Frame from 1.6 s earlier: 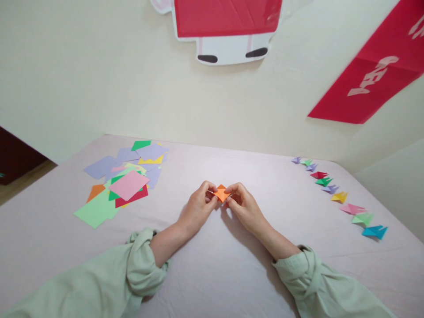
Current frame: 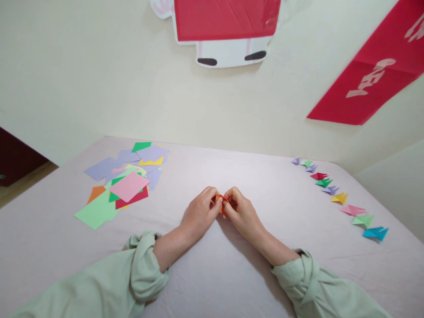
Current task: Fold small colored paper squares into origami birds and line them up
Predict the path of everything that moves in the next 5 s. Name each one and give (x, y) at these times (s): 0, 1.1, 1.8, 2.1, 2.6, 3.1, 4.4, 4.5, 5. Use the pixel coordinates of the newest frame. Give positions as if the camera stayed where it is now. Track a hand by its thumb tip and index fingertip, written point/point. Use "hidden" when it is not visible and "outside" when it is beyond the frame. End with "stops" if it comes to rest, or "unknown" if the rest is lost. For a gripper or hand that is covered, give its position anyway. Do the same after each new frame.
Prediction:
left hand: (220, 199)/(220, 204) (221, 197)/(219, 200) (221, 196)/(221, 200) (221, 197)/(223, 201) (223, 198)/(223, 201) (222, 200)/(224, 202) (226, 202)/(228, 199) (228, 204)/(228, 200) (225, 201)/(228, 198)
right hand: (224, 201)/(225, 203) (225, 195)/(226, 201) (223, 198)/(224, 202) (224, 197)/(225, 202) (224, 198)/(225, 203) (225, 197)/(226, 203) (228, 195)/(230, 200) stops

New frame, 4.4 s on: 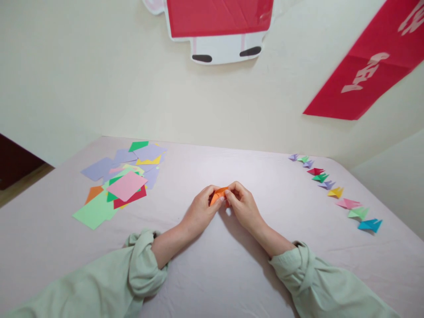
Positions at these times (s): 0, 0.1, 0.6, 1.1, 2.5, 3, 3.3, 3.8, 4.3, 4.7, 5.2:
orange origami paper: (219, 195) (220, 196) (220, 193) (215, 192) (218, 196) (219, 199) (219, 198) (221, 199) (221, 201) (221, 202) (222, 204)
left hand: (224, 199)/(226, 196) (225, 201)/(226, 197) (222, 198)/(226, 195) (218, 192)/(217, 190) (221, 199)/(219, 193) (218, 196)/(216, 196) (218, 197)/(216, 197) (217, 191)/(218, 193) (224, 197)/(221, 199) stops

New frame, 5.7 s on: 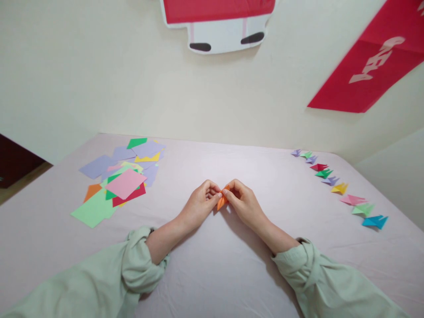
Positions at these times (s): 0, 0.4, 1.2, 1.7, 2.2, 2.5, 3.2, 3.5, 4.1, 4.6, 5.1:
orange origami paper: (223, 199) (223, 198) (227, 194) (227, 192) (219, 188) (219, 189) (223, 188) (222, 189) (222, 190) stops
left hand: (222, 194)/(220, 194) (222, 192)/(221, 202) (230, 202)/(223, 209) (226, 200)/(224, 204) (213, 192)/(214, 192) (213, 195)/(219, 193) (216, 190)/(218, 189) (222, 190)/(221, 194) (222, 192)/(222, 193) (218, 191)/(216, 189) (214, 196)/(218, 188)
right hand: (224, 190)/(226, 195) (226, 187)/(229, 196) (229, 183)/(232, 194) (230, 180)/(231, 193) (222, 187)/(219, 195) (222, 189)/(221, 196) (225, 186)/(226, 196) (225, 188)/(227, 194) (224, 192)/(226, 191) (228, 192)/(224, 192) (229, 193)/(223, 189)

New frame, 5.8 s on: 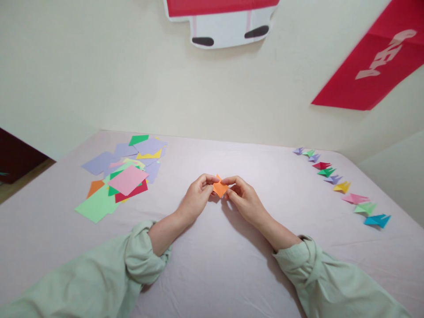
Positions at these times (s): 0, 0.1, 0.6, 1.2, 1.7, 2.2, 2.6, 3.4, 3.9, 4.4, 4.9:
left hand: (213, 188)/(219, 182) (213, 188)/(218, 182) (214, 188)/(218, 182) (214, 187)/(219, 182) (214, 187)/(218, 181) (214, 186)/(218, 181) (214, 187)/(220, 182) (224, 195)/(226, 184) (218, 190)/(218, 185) (220, 190)/(219, 191) (218, 187)/(223, 188)
right hand: (228, 192)/(222, 184) (228, 192)/(222, 184) (227, 192)/(222, 184) (225, 192)/(222, 185) (227, 190)/(227, 189) (226, 192)/(224, 186) (226, 192)/(224, 188) (227, 186)/(228, 191) (225, 192)/(224, 186) (225, 189)/(226, 193) (223, 189)/(224, 194)

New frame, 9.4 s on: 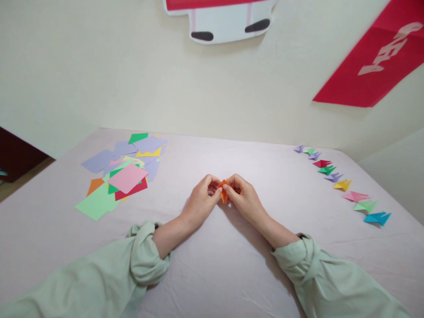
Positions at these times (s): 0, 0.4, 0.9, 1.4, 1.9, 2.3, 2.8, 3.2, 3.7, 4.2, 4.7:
right hand: (224, 185)/(226, 191) (224, 184)/(228, 191) (224, 185)/(227, 194) (224, 184)/(228, 197) (222, 189)/(224, 198) (226, 183)/(227, 189) (225, 184)/(224, 188) (224, 186)/(226, 178) (222, 186)/(225, 194) (221, 190)/(223, 197) (223, 189)/(224, 200)

